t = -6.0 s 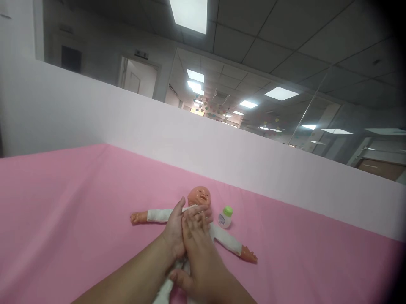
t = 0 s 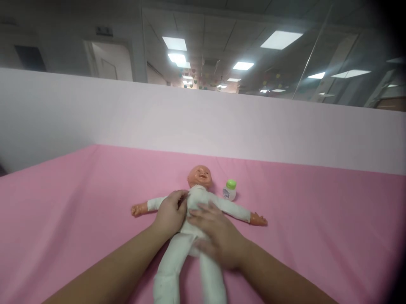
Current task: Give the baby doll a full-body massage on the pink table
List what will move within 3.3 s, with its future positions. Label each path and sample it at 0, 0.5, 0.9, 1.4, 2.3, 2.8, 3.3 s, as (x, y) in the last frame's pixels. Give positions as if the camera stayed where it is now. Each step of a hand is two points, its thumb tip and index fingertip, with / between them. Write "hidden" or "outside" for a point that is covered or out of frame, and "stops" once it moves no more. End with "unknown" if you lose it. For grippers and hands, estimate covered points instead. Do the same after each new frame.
left hand: (186, 201)/(189, 195) (193, 205)/(198, 200) (225, 290)/(236, 259) (190, 202)/(193, 193) (190, 202)/(191, 193) (203, 231)/(206, 209) (208, 233)/(213, 209)
right hand: (195, 250)/(187, 222) (221, 207)/(211, 194) (223, 208)/(211, 196) (220, 208)/(209, 196) (203, 224)/(199, 201) unknown

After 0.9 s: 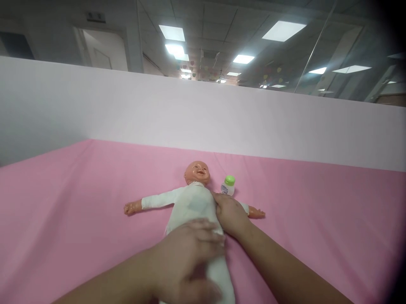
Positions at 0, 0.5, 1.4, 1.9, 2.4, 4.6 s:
left hand: (222, 294)/(234, 260) (186, 199)/(189, 189) (186, 199)/(188, 190) (199, 230)/(203, 206) (204, 232)/(210, 206) (201, 221)/(206, 203)
right hand: (220, 205)/(208, 193) (217, 205)/(206, 193) (199, 221)/(195, 198) unknown

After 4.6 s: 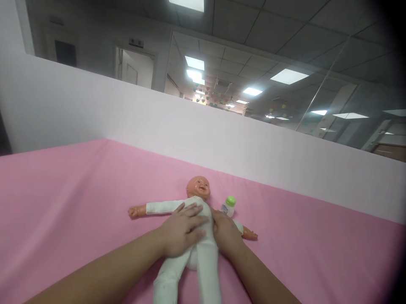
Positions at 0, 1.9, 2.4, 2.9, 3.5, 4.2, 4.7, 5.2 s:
left hand: (204, 233)/(209, 217) (141, 200)/(140, 194) (156, 193)/(152, 192) (153, 190)/(152, 190) stops
right hand: (215, 220)/(206, 210) (241, 230)/(241, 221) (242, 229)/(248, 211) (255, 217)/(251, 215) (250, 218)/(249, 221) (246, 222)/(247, 222) (248, 218)/(245, 220) (245, 222)/(245, 219)

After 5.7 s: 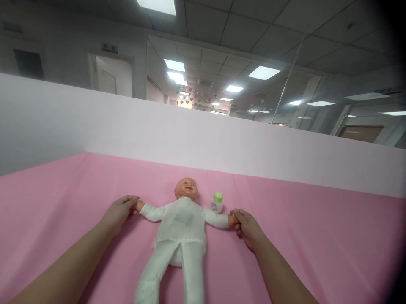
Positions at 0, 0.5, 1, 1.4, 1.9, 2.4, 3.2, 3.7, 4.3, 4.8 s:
right hand: (232, 209)/(231, 214) (230, 214)/(231, 213) (233, 208)/(232, 217) (232, 213)/(232, 209) (233, 208)/(233, 215) (233, 211)/(233, 208) (230, 209)/(230, 217) (227, 215)/(231, 215) (231, 210)/(230, 212) (230, 212)/(230, 206)

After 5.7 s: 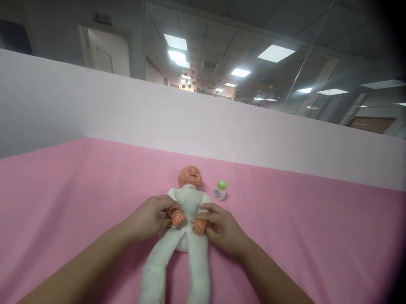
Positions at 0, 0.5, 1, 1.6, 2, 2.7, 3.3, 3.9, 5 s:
left hand: (173, 221)/(180, 213) (155, 187)/(151, 189) unknown
right hand: (207, 228)/(195, 219) (232, 196)/(235, 193) (231, 198)/(243, 185) (210, 222)/(198, 213) (237, 194)/(242, 188) (216, 211)/(216, 197) (222, 201)/(225, 191) (235, 196)/(234, 195) (234, 196)/(238, 191)

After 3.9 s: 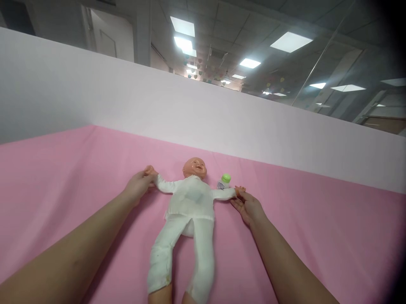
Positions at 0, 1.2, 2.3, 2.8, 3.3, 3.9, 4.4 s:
left hand: (158, 175)/(157, 176) (158, 173)/(155, 175) (183, 202)/(186, 195) (157, 176)/(153, 177) unknown
right hand: (238, 189)/(237, 187) (238, 188)/(242, 183) (212, 210)/(202, 200) unknown

